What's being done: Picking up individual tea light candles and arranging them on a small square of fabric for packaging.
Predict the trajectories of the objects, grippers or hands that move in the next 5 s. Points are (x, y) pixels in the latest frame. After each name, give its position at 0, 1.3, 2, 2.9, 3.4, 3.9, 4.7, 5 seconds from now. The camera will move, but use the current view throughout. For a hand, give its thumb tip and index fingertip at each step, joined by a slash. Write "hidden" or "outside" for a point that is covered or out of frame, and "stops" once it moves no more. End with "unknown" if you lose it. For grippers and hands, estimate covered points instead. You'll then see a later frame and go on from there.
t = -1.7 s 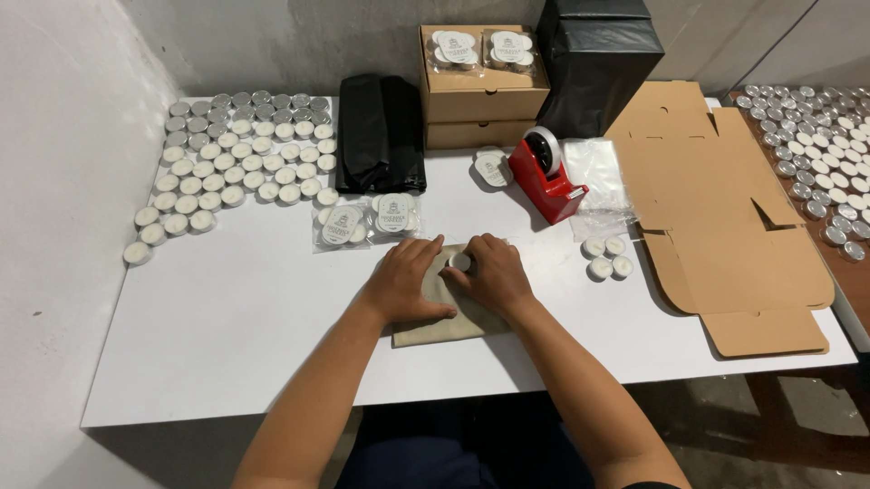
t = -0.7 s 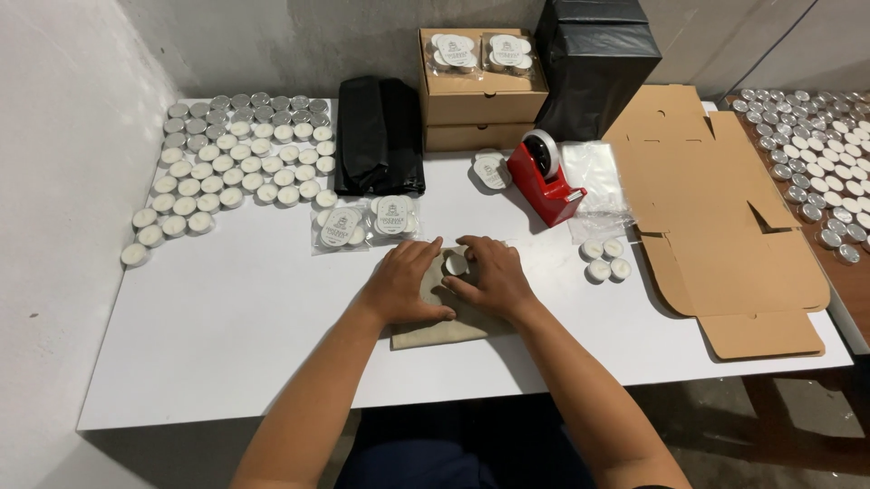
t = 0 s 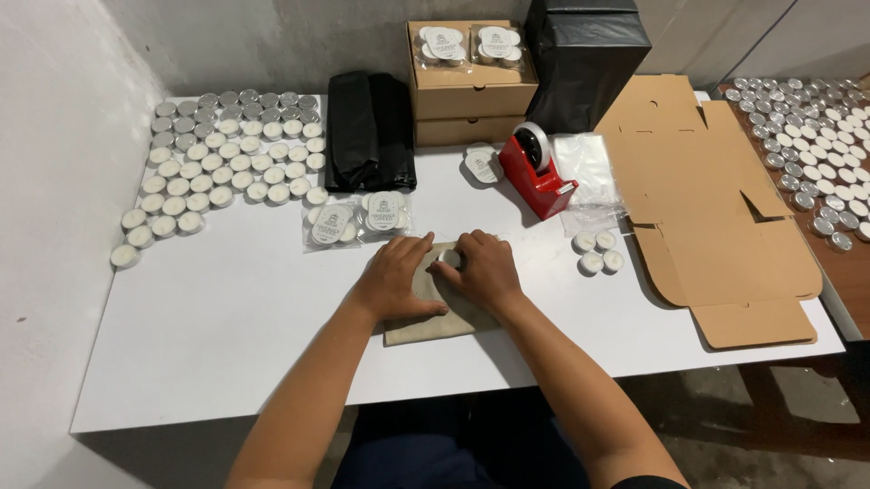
white tea light candle: (450, 259) (456, 253) (463, 260) (539, 244) stops
white tea light candle: (220, 196) (220, 196) (220, 196) (220, 196) (220, 196) (220, 196) (230, 217) (301, 272)
left hand: (447, 310)/(433, 236) (444, 309)/(431, 234) (445, 308)/(430, 233) (445, 310)/(434, 235) (394, 243)/(378, 212) (257, 228)/(209, 205) (269, 251)/(227, 221) (331, 330)/(299, 276)
right hand: (440, 264)/(458, 251) (451, 269)/(453, 240) (456, 273)/(457, 251) (458, 276)/(460, 224) (426, 299)/(436, 242) stops

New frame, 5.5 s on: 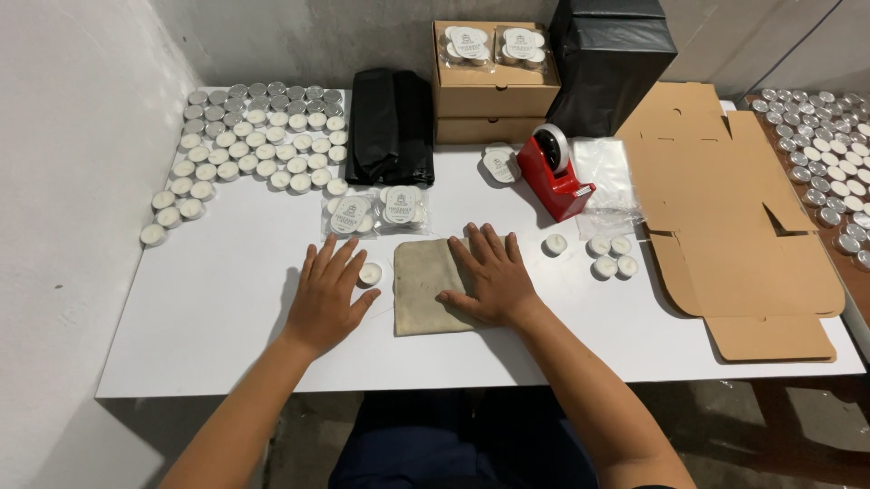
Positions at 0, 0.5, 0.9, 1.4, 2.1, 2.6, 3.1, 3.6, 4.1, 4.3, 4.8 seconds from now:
white tea light candle: (370, 274) (450, 275) (471, 275) (471, 272) (470, 277) (467, 278) (466, 277) (462, 278) (459, 275) stops
left hand: (379, 289)/(363, 257) (456, 290)/(449, 262) (467, 309)/(453, 252) (469, 319)/(453, 248) (465, 321)/(452, 250) (438, 269)/(430, 263) stops
right hand: (439, 296)/(451, 240) (474, 259)/(466, 231) (476, 292)/(461, 266) (470, 285)/(466, 261) (460, 286)/(471, 267) (458, 291)/(472, 268) (455, 296)/(463, 266) (464, 291)/(462, 269) (460, 283)/(465, 264) (460, 291)/(458, 261) (455, 279)/(461, 261)

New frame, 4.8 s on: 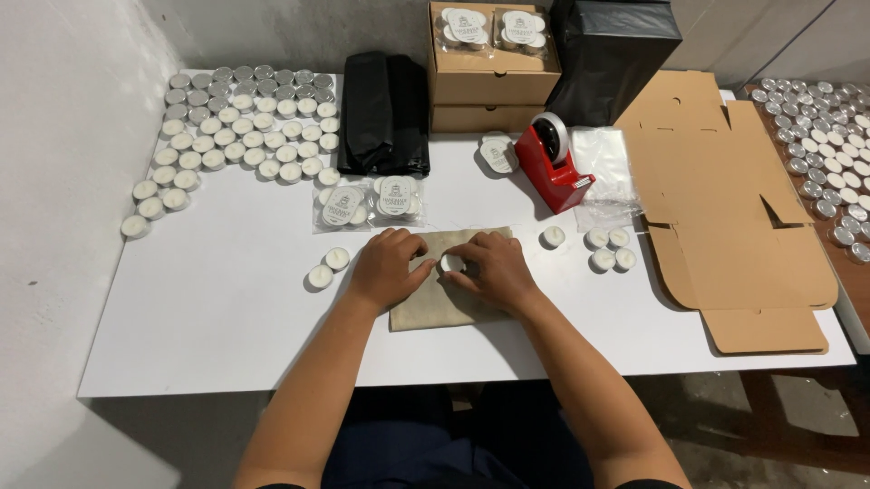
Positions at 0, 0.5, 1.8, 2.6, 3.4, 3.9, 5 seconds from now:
left hand: (430, 262)/(424, 254) (431, 262)/(423, 254) (430, 263)/(422, 255) (430, 263)/(423, 254) (430, 262)/(423, 254) (430, 262)/(422, 253) (447, 301)/(427, 254)

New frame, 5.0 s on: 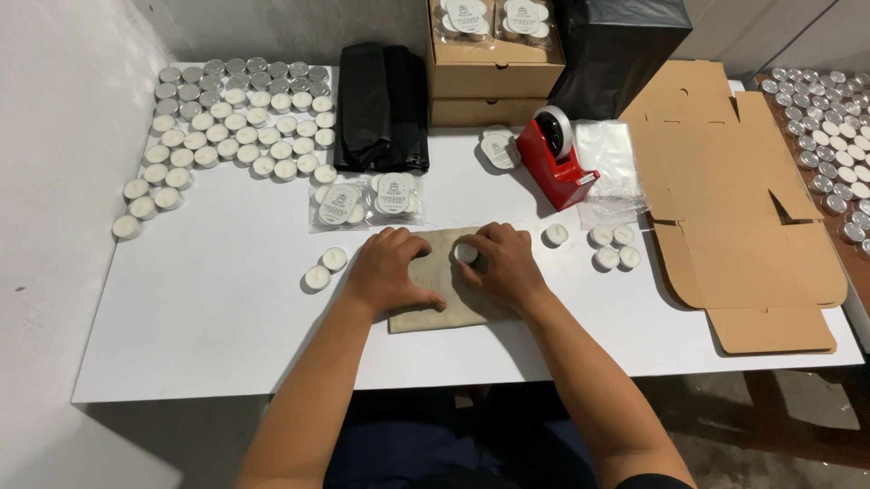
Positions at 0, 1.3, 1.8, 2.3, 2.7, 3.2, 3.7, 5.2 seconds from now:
white tea light candle: (465, 253) (447, 280) (458, 265) stops
right hand: (461, 266)/(463, 243) (442, 298)/(442, 272) (454, 279)/(458, 256) (453, 274)/(463, 248) (452, 271)/(463, 250) (447, 275)/(460, 247) (451, 280)/(457, 247) (449, 277)/(460, 254)

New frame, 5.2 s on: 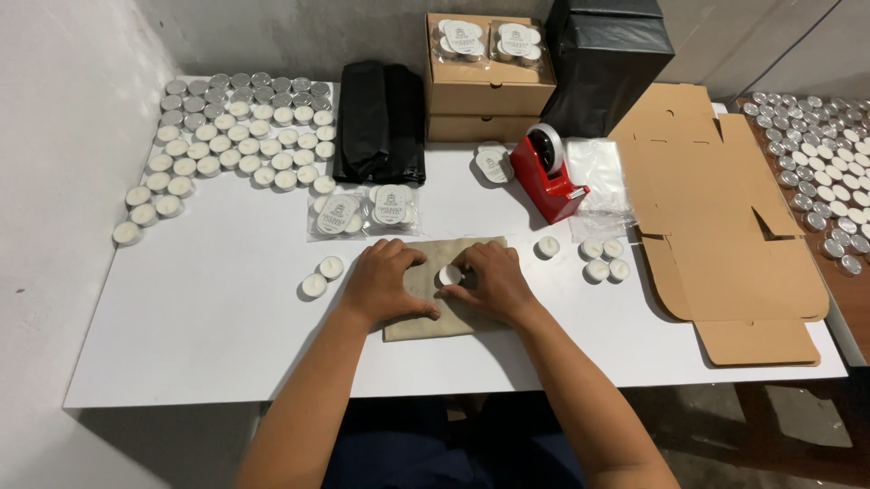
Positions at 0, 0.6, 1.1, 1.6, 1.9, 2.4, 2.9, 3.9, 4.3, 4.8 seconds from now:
right hand: (444, 289)/(456, 266) (448, 291)/(447, 258) (438, 296)/(445, 250) (442, 291)/(447, 265) (436, 290)/(454, 266) (440, 295)/(446, 260) (439, 299)/(446, 273) stops

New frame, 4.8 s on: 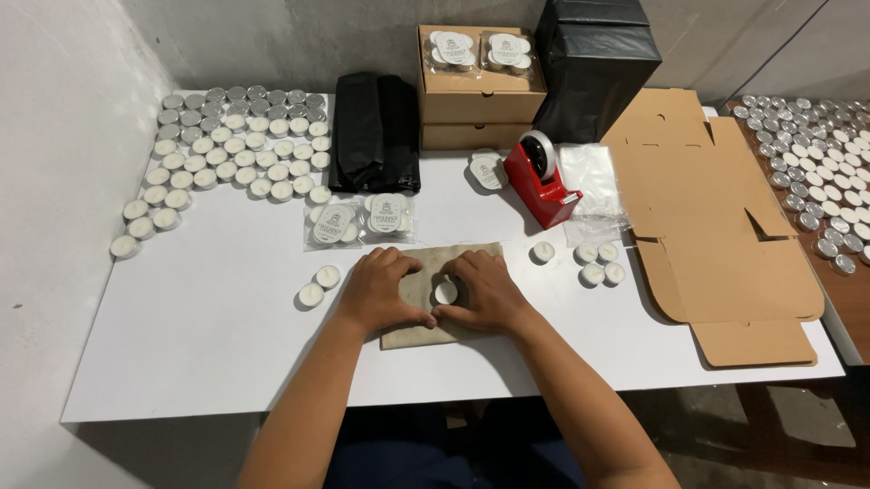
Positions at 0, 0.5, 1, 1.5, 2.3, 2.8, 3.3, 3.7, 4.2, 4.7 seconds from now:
white tea light candle: (446, 292) (445, 292) (442, 291) (440, 292) (434, 288) (447, 278) (447, 278) (440, 291) (440, 307) (457, 272)
right hand: (435, 312)/(445, 277) (443, 304)/(441, 285) (435, 306)/(446, 282) (432, 305)/(446, 283) (427, 298)/(445, 281) (446, 294)/(444, 265) (444, 294)/(445, 269) (436, 305)/(439, 281) (440, 320)/(437, 295) (452, 289)/(448, 261)

